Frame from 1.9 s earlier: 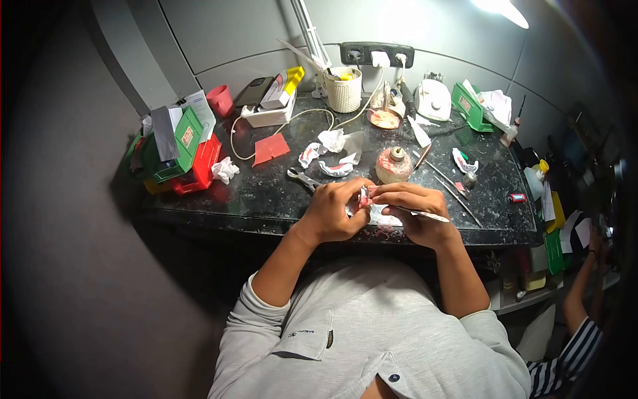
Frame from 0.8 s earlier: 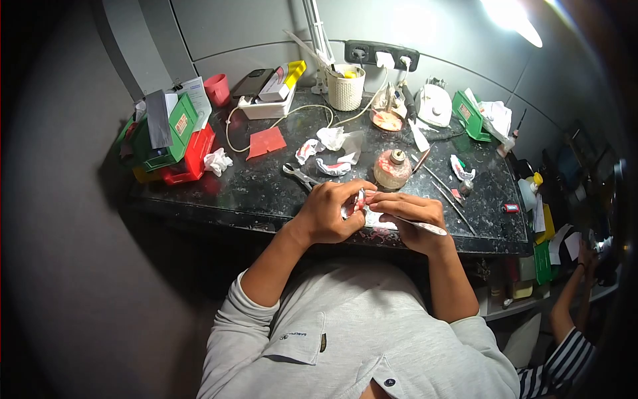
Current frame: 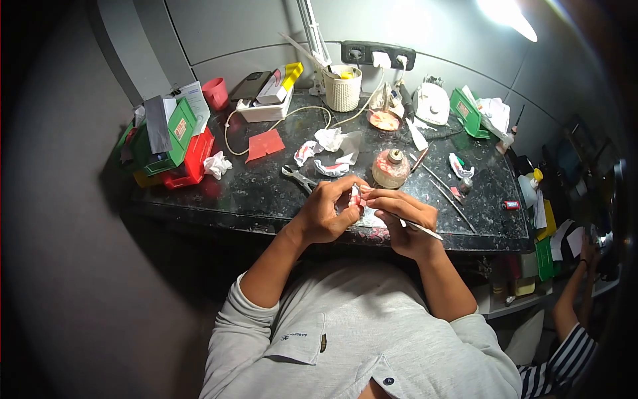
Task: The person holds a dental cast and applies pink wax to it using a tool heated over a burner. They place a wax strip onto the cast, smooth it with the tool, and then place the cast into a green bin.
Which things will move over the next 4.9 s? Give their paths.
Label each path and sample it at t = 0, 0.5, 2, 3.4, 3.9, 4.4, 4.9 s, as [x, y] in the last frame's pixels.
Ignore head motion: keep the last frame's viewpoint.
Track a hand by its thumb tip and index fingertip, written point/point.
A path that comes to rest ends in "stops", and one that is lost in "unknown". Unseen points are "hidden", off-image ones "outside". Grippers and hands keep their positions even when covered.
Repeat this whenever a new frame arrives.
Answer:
white dental cast with pink wax: [355, 198] [351, 194] [350, 189] [349, 188] [351, 187] [351, 188] [343, 183]
flat silver metal carver: [412, 224] [407, 229] [403, 226] [400, 225] [398, 228] [401, 225] [455, 187]
left hand: [358, 207]/[365, 193] [357, 201]/[365, 191] [357, 198]/[357, 191] [353, 196]/[356, 189] [358, 193]/[358, 186] [360, 196]/[360, 186] [335, 169]/[353, 177]
right hand: [375, 208]/[372, 200] [373, 203]/[371, 198] [372, 208]/[369, 195] [372, 204]/[369, 193] [373, 202]/[372, 192] [374, 200]/[373, 191] [441, 172]/[428, 168]

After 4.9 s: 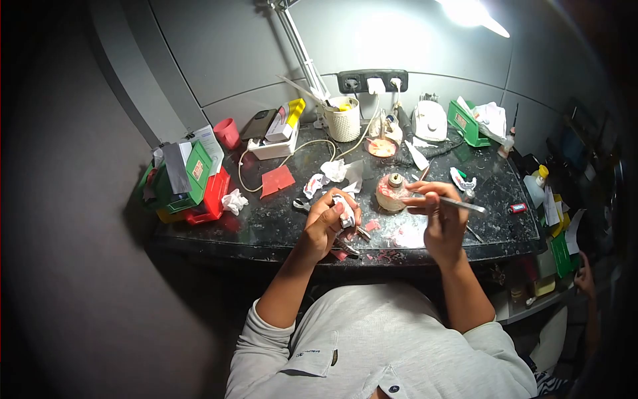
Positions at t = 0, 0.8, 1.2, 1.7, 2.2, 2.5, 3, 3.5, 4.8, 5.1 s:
white dental cast with pink wax: [344, 211] [339, 201] [326, 195] [339, 186] [321, 132] [324, 147] [337, 156] [343, 161] [359, 176] [364, 178]
flat silver metal carver: [451, 201] [431, 220] [433, 215] stops
wooden-handled wax knife: [425, 173] [425, 173] [425, 173] [422, 180] [431, 165] [442, 158] [439, 144] [426, 140] [434, 153] [435, 153]
left hand: [335, 199]/[354, 205] [319, 187]/[348, 182] [304, 182]/[337, 178] [332, 190]/[341, 174] [333, 144]/[319, 114] [333, 159]/[320, 131] [345, 168]/[335, 143] [350, 172]/[341, 147] [363, 187]/[359, 161] [369, 190]/[365, 164]
right hand: [432, 191]/[422, 188] [447, 224]/[455, 223] [453, 201]/[456, 200] [427, 171]/[426, 164] [432, 169]/[434, 164] [441, 150]/[438, 143] [442, 139]/[438, 138] [434, 136]/[432, 134] [441, 143]/[439, 144] [442, 142]/[440, 144]

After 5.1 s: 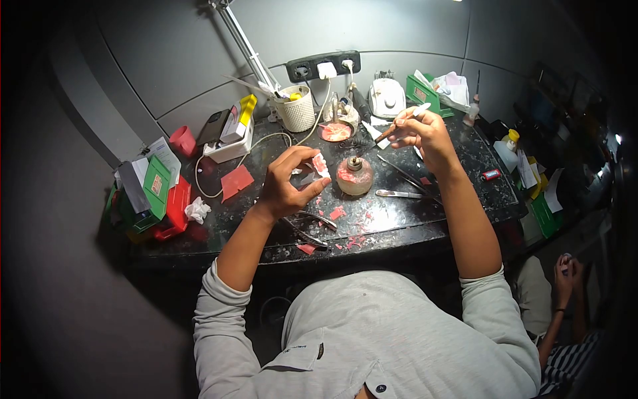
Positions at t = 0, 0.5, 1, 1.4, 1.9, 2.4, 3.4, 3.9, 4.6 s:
wooden-handled wax knife: [393, 130] [389, 130] [384, 131] [371, 138] [368, 140] [369, 144] [382, 123] [389, 119] [397, 126]
left hand: [326, 178]/[319, 151] [329, 180]/[322, 155] [329, 182]/[327, 156] [331, 184]/[330, 160] [330, 185]/[330, 160] [328, 184]/[329, 160] [325, 176]/[323, 149] stops

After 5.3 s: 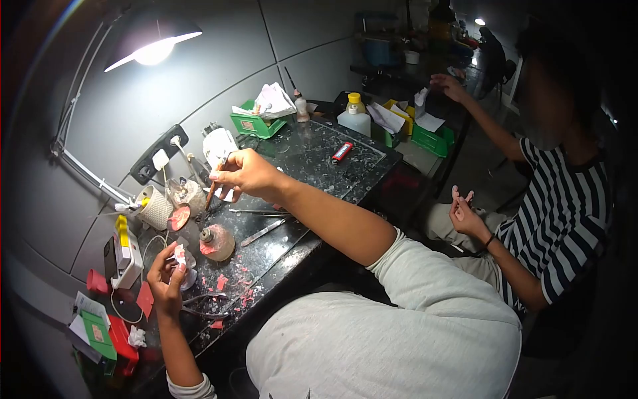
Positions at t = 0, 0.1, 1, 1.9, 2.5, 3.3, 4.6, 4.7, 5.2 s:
wooden-handled wax knife: [214, 186] [213, 186] [205, 173] [202, 188] [214, 188] [190, 232] [188, 237] [189, 237] [199, 207]
left hand: [182, 264]/[175, 242] [181, 264]/[175, 241] [182, 266]/[176, 245] [177, 266]/[173, 245] [172, 269]/[178, 246] [176, 272]/[183, 253] [171, 266]/[181, 250] stops
right hand: [210, 175]/[213, 178] [210, 174]/[213, 177] [213, 155]/[209, 161] [204, 178]/[204, 178] [216, 167]/[216, 173] [197, 221]/[193, 217] [197, 227]/[192, 223] [197, 228]/[192, 223] [205, 192]/[204, 191]

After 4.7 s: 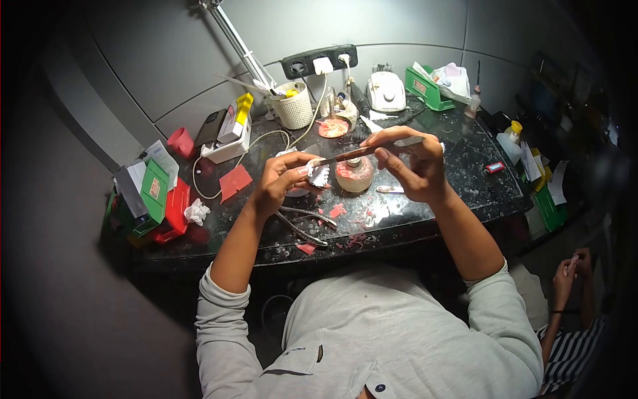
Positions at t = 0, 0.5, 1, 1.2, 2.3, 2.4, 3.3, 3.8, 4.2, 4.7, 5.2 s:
white dental cast with pink wax: [318, 174] [317, 172] [319, 168] [320, 169] [321, 168] [321, 165] [320, 190] stops
wooden-handled wax knife: [360, 153] [385, 131] [362, 146] [361, 145] [401, 123] [399, 118] [403, 116] [424, 123] [426, 125] [434, 125] [436, 131]
stacked green and red bins with papers: [152, 197] [152, 197] [152, 197] [152, 197] [152, 197] [152, 197] [152, 197] [152, 197] [159, 201] [156, 196] [150, 228]
left hand: [302, 167]/[320, 158] [305, 169]/[320, 157] [311, 173]/[321, 155] [310, 173]/[321, 155] [309, 171]/[320, 155] [311, 171]/[320, 154] [289, 172]/[291, 157] [152, 236]/[131, 233] [164, 222]/[151, 216] [162, 231]/[150, 218] [135, 255]/[127, 246]
right hand: [377, 150]/[372, 141] [401, 122]/[398, 121] [383, 138]/[377, 131] [383, 137]/[378, 129] [410, 109]/[407, 112] [411, 108]/[408, 110] [414, 111]/[410, 108] [436, 118]/[432, 115] [439, 118]/[433, 117] [440, 120]/[435, 120] [445, 123]/[442, 122]

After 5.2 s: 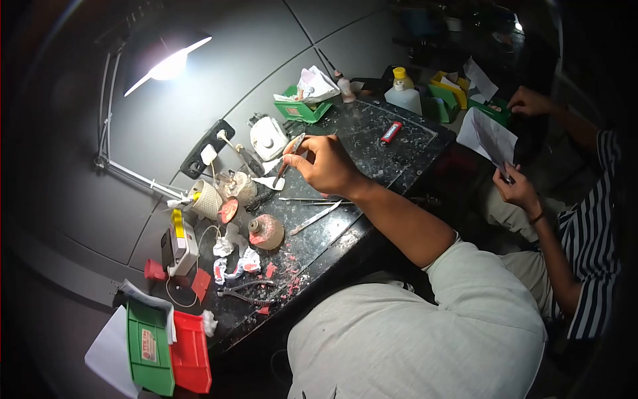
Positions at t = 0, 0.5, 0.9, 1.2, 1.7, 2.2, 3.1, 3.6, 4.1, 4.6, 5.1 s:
stacked green and red bins with papers: [159, 346] [251, 288] [371, 179] [425, 156] [518, 176] [508, 173] [490, 116] stops
left hand: [163, 369]/[154, 366] [233, 320]/[225, 299] [311, 248]/[302, 223] [384, 212]/[377, 195] [478, 219]/[488, 191] [470, 220]/[469, 164] [148, 361]/[131, 359] [149, 345]/[143, 354] [152, 338]/[146, 356] [157, 336]/[152, 359] [165, 339]/[154, 358]
right hand: [288, 152]/[288, 152] [288, 155]/[289, 153] [278, 156]/[280, 155] [283, 160]/[283, 159] [280, 165]/[280, 163] unknown

